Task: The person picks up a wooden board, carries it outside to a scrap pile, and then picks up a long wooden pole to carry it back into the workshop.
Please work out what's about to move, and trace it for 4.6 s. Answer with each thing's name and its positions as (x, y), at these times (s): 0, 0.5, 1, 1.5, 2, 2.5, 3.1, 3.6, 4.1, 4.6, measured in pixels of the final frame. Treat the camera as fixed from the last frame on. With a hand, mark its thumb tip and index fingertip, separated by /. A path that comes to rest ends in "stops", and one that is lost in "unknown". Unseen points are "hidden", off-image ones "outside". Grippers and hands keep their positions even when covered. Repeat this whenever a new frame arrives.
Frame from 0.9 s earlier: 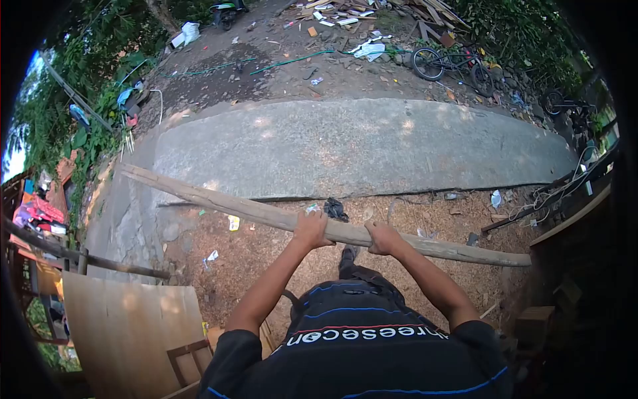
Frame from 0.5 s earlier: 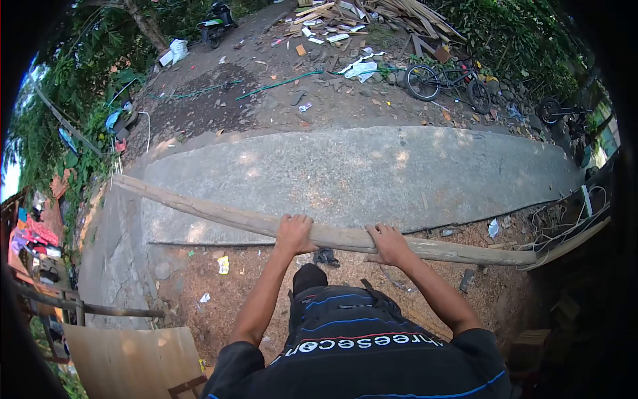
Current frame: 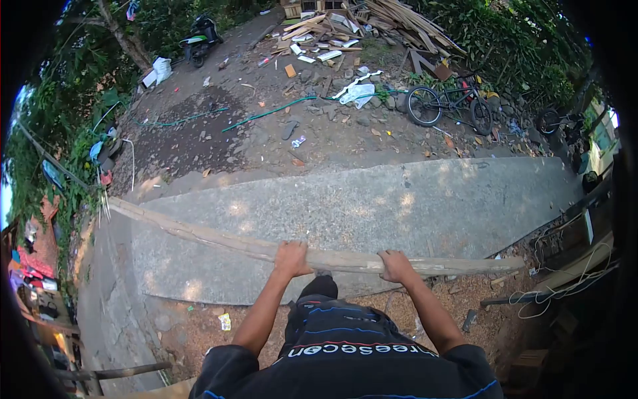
long weathered wooden board: (341, 261) (335, 192) (341, 121) (346, 95) (341, 62) (344, 51) (347, 39) (346, 22) (354, 16) (360, 11)
left hand: (310, 273)/(303, 253) (319, 199)/(318, 184) (328, 123)/(325, 117) (334, 96)/(333, 91) (332, 63)/(332, 60) (339, 51)/(339, 48) (341, 37)/(342, 36) (341, 20)/(342, 20) (348, 15)/(351, 15) (356, 9)/(358, 8)
right hand: (382, 277)/(380, 257) (367, 204)/(366, 189) (358, 129)/(365, 121) (361, 103)/(364, 95) (354, 67)/(357, 61) (357, 56)/(360, 53) (356, 43)/(359, 43) (354, 26)/(358, 25) (360, 19)/(364, 19) (366, 14)/(369, 13)

